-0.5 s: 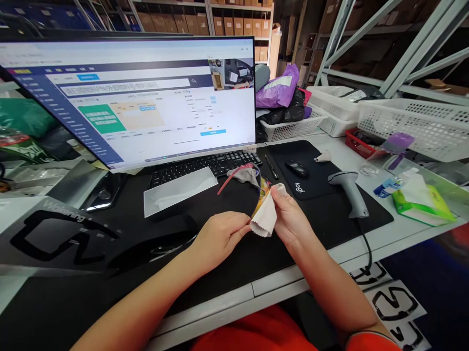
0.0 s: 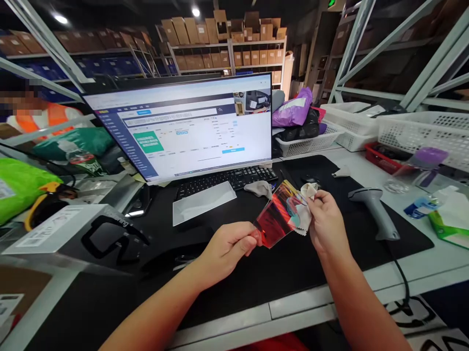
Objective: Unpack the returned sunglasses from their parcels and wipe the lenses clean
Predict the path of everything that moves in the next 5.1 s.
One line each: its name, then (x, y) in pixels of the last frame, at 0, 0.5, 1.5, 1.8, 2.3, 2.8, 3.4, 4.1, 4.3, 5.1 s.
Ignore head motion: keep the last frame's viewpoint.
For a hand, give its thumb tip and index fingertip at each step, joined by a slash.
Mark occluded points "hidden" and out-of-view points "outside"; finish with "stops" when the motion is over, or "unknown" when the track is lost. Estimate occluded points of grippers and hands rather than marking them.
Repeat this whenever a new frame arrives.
pink sunglasses with mirrored lens: (281, 213) (280, 212) (268, 210) (270, 202) (261, 215) (262, 209) (262, 218) (275, 220) (266, 206) (263, 201)
white cleaning cloth: (303, 209) (303, 213) (280, 207) (260, 235) (290, 216) (297, 218) (292, 218) (302, 225) (287, 228) (285, 222)
left hand: (256, 237)/(251, 255) (255, 235)/(254, 251) (261, 234)/(256, 248) (254, 223)/(254, 235) (231, 232)/(231, 246) (229, 206)/(240, 205) (235, 209)/(242, 210) (246, 224)/(245, 221) (244, 218)/(241, 220) (241, 216)/(241, 201)
right hand: (305, 196)/(316, 196) (302, 199)/(313, 192) (282, 216)/(279, 217) (273, 244)/(258, 247) (291, 211)/(289, 193) (304, 207)/(293, 206) (300, 208)/(289, 206) (279, 217)/(281, 212) (283, 218)/(288, 210) (284, 207)/(285, 203)

